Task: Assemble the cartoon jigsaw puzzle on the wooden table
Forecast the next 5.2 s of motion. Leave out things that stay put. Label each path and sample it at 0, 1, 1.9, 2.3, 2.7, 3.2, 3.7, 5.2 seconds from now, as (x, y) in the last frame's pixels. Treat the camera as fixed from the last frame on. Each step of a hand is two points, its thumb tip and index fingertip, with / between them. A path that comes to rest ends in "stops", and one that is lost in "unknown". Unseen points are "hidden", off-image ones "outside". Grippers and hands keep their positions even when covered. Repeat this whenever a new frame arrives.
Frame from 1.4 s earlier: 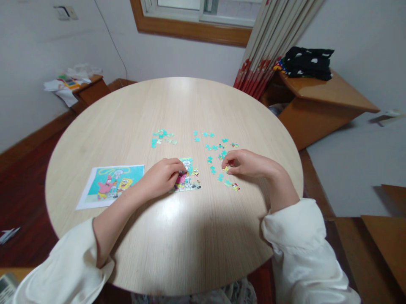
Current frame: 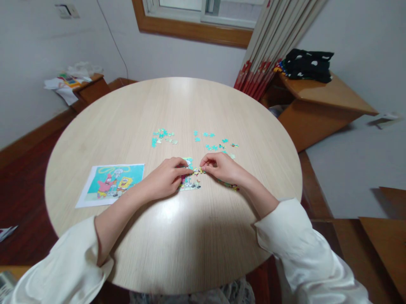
left hand: (181, 175)/(195, 174) (181, 176)/(196, 176) (181, 175)/(195, 173) (190, 179)/(198, 174) (179, 169)/(187, 171) (178, 170)/(186, 172) (188, 177)/(190, 156) (186, 169)/(185, 162)
right hand: (201, 167)/(200, 170) (200, 169)/(200, 172) (213, 156)/(212, 159) (221, 164)/(222, 166) (227, 154)/(223, 155) (221, 159)/(218, 158) (222, 160)/(219, 161) (227, 146)/(225, 146)

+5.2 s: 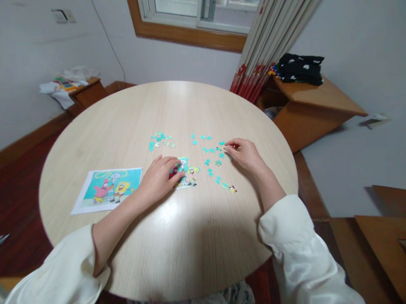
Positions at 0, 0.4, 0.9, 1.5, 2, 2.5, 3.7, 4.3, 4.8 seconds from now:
teal and yellow puzzle piece: (218, 149) (219, 149) (218, 151) (218, 150) (217, 150) (217, 148) (190, 165) (188, 169) (189, 173)
left hand: (183, 172)/(183, 166) (182, 170)/(181, 165) (179, 170)/(179, 169) (176, 169)/(179, 171) (194, 181)/(197, 171) (188, 169)/(192, 173) (194, 166)/(187, 174) (187, 168)/(183, 175) (180, 164)/(173, 173)
right hand: (225, 149)/(222, 149) (221, 151)/(220, 153) (218, 152)/(217, 152) (218, 152)/(215, 151) (218, 151)/(214, 152) (216, 145)/(213, 150) (190, 166)/(188, 162) (190, 172)/(188, 170) (191, 176)/(190, 175)

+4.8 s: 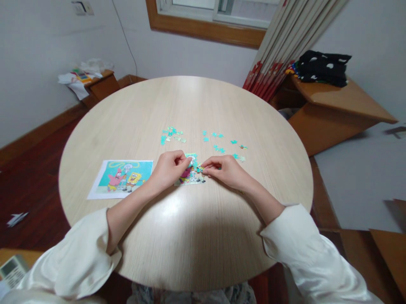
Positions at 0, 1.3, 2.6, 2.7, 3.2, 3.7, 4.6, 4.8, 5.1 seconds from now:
teal and yellow puzzle piece: (199, 169) (246, 143) hidden hidden (243, 146) (243, 146) hidden hidden hidden
left hand: (191, 159)/(184, 168) (189, 166)/(188, 170) (188, 170)/(186, 173) (188, 170)/(187, 174) (189, 168)/(188, 174) (189, 167)/(186, 174) (182, 157)/(179, 165) (177, 152)/(178, 157) (172, 148)/(172, 147)
right hand: (201, 172)/(200, 171) (247, 143)/(249, 143) (233, 158)/(233, 157) (234, 158)/(236, 158) (240, 161)/(241, 157) (240, 163)/(243, 158) (234, 146)/(231, 145) stops

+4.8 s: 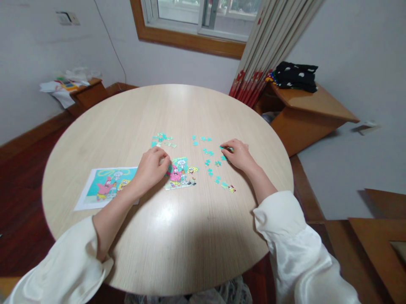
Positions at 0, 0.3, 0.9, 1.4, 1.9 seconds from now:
left hand: (168, 157)/(169, 162) (163, 153)/(164, 152) (163, 154)/(162, 154) (161, 151)/(163, 151) (160, 154)/(160, 156)
right hand: (223, 150)/(219, 148) (222, 150)/(219, 149) (224, 149)/(219, 149) (222, 150)/(217, 153) (225, 157)/(221, 160)

